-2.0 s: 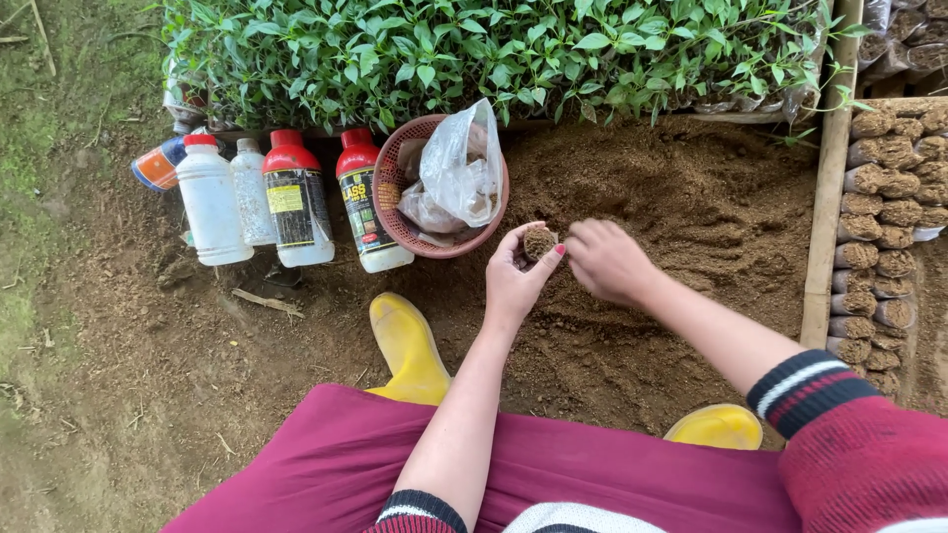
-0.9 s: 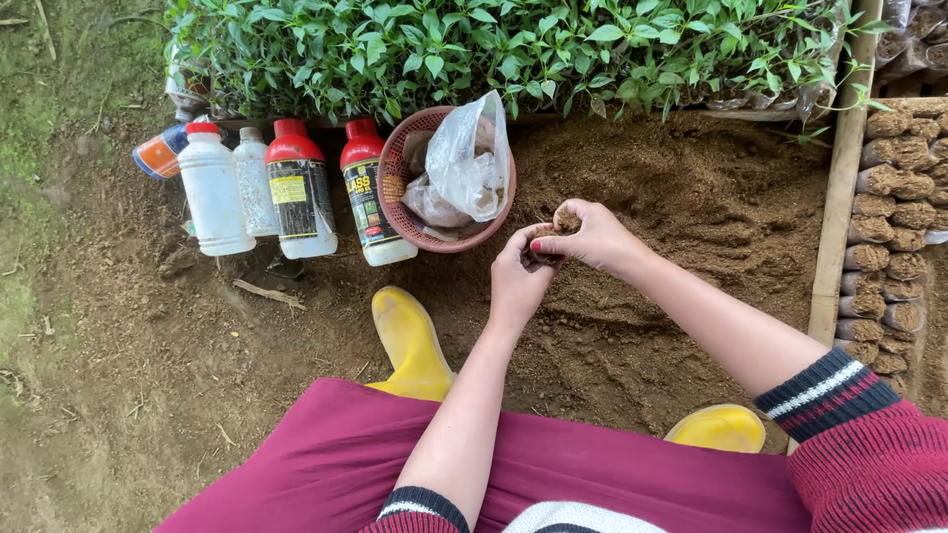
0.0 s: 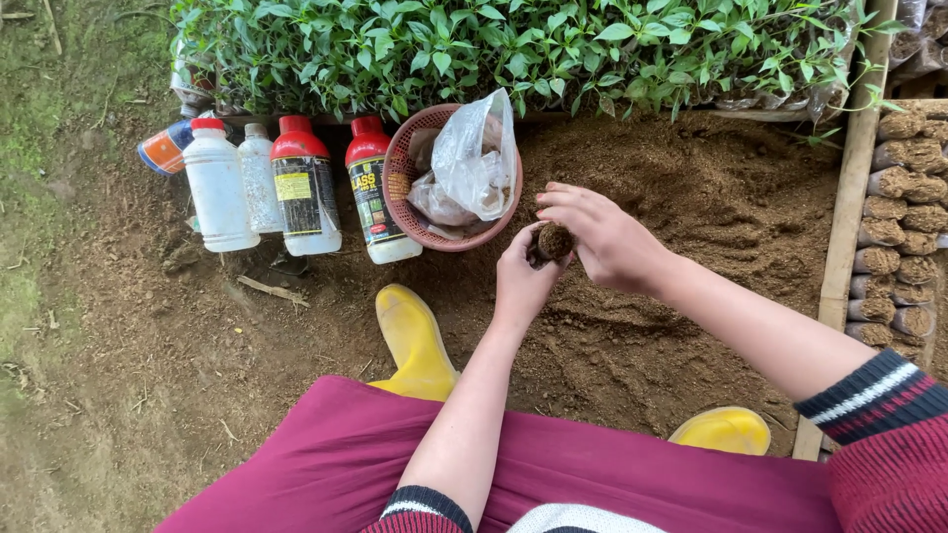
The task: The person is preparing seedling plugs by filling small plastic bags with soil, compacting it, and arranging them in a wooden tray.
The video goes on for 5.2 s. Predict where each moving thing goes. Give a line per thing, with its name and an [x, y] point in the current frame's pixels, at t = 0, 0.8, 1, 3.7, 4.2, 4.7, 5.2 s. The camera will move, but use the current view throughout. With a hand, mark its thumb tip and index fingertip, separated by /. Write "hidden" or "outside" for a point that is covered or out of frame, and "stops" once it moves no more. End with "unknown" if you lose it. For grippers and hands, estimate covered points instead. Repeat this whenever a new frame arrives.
right hand: [587, 226]/[544, 211] [601, 254]/[539, 215] [592, 250]/[541, 224] [638, 244]/[632, 233] [491, 180]/[486, 160] [497, 175]/[493, 175] [514, 236]/[501, 241]

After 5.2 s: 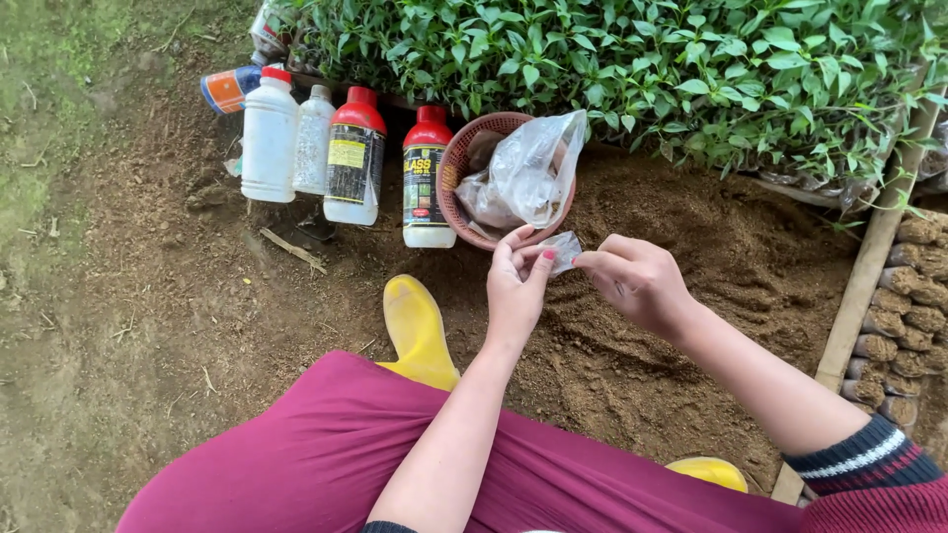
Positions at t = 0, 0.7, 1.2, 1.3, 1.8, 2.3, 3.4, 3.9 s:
small plastic seedling bag: [560, 253] [563, 260] [562, 263] [558, 262] [552, 272] [557, 280] [561, 292] [562, 287]
left hand: [553, 251]/[532, 228] [541, 255]/[528, 233] [550, 271]/[542, 257] [546, 272]/[542, 271] [537, 281]/[554, 280] [540, 288]/[551, 271] [555, 295]/[550, 289] [553, 293]/[556, 285]
right hand: [592, 258]/[579, 259] [577, 262]/[582, 234] [570, 270]/[568, 245] [575, 259]/[572, 239] [564, 286]/[561, 272] [591, 255]/[595, 270] [577, 213]/[570, 248] [582, 211]/[573, 249]

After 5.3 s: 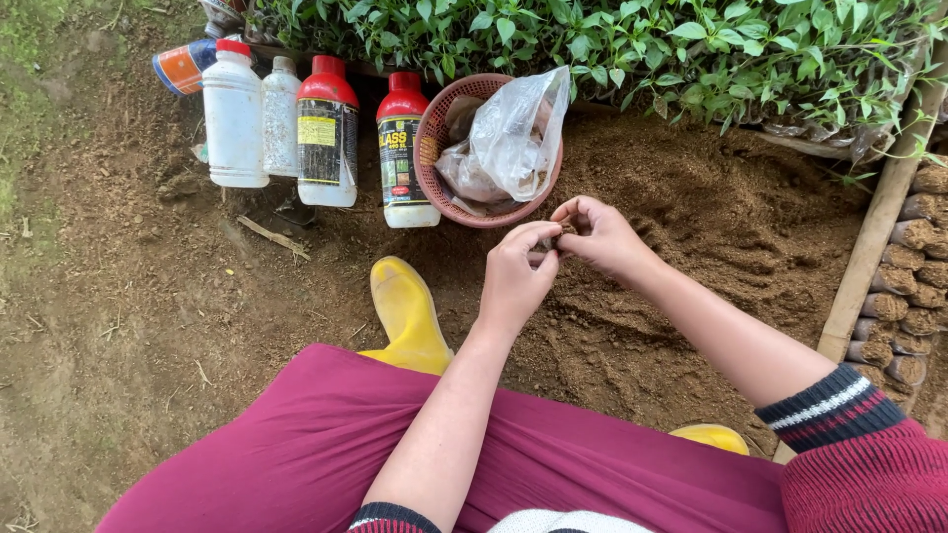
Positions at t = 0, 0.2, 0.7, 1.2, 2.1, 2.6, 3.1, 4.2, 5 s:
left hand: [551, 254]/[558, 229] [539, 252]/[543, 210] [551, 258]/[550, 228] stops
right hand: [562, 242]/[556, 217] [574, 242]/[564, 215] [559, 239]/[558, 218] [552, 241]/[554, 216] [593, 273]/[600, 258] [571, 216]/[579, 220] [566, 235]/[575, 211] [552, 186]/[562, 206] [565, 188]/[564, 206]

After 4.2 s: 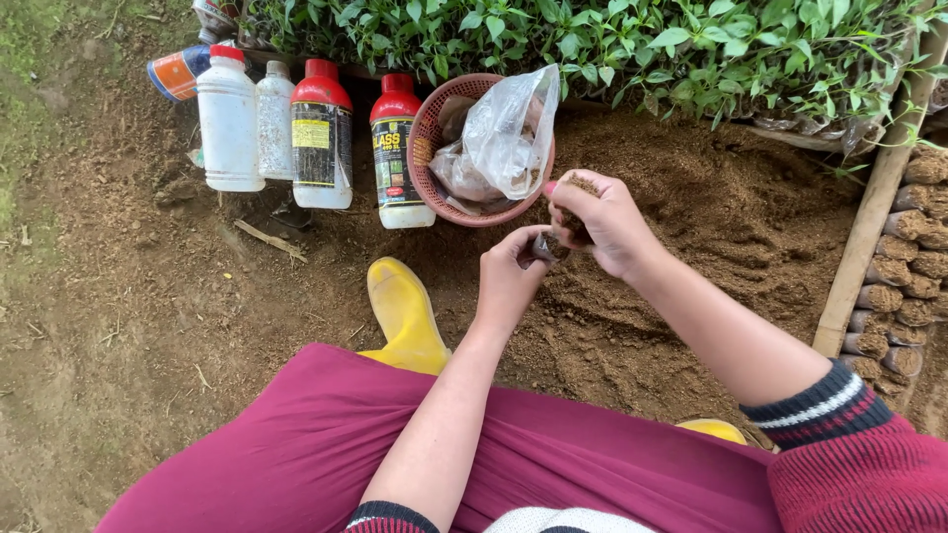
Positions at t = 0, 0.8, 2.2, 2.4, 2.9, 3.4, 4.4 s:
left hand: [547, 262]/[549, 235] [545, 258]/[548, 230] [573, 262]/[554, 226] [571, 261]/[554, 231] [565, 255]/[547, 226] [562, 258]/[548, 224] [556, 258]/[548, 217]
right hand: [547, 184]/[558, 204] [560, 186]/[560, 204] [588, 157]/[575, 191] [572, 172]/[553, 211] [562, 224]/[539, 211] [559, 272]/[538, 215] [561, 262]/[543, 211]

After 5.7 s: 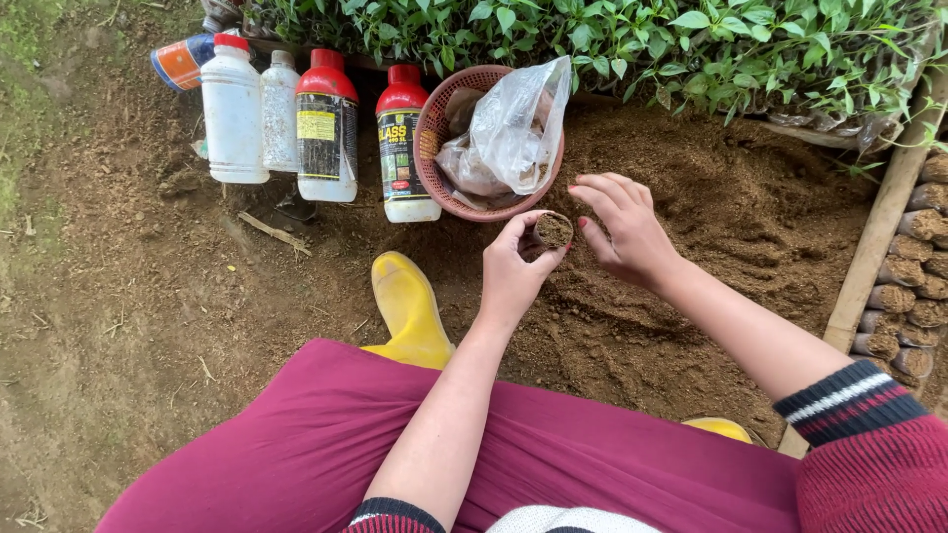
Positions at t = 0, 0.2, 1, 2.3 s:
left hand: [561, 252]/[547, 216] [561, 252]/[546, 218] [558, 254]/[541, 221] [544, 265]/[546, 245]
right hand: [583, 221]/[568, 190] [584, 246]/[571, 222] [573, 219]/[557, 215] [621, 260]/[602, 255]

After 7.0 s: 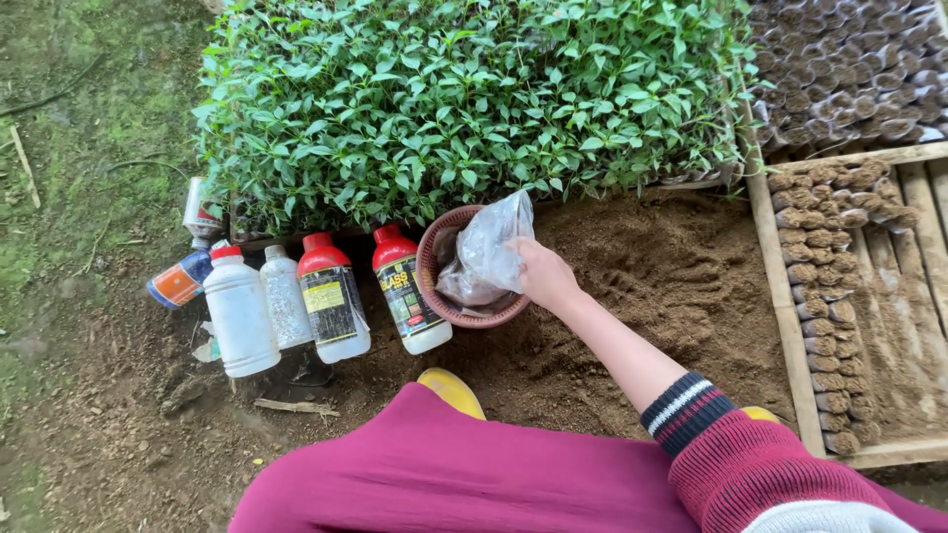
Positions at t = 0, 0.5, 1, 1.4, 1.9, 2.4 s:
small plastic seedling bag: hidden hidden [522, 237] [552, 251] [568, 248] [541, 233]
right hand: [523, 269]/[508, 247] [495, 265]/[486, 255] [523, 251]/[513, 230] [575, 253]/[554, 210] [577, 247]/[562, 211] [563, 238]/[553, 223]

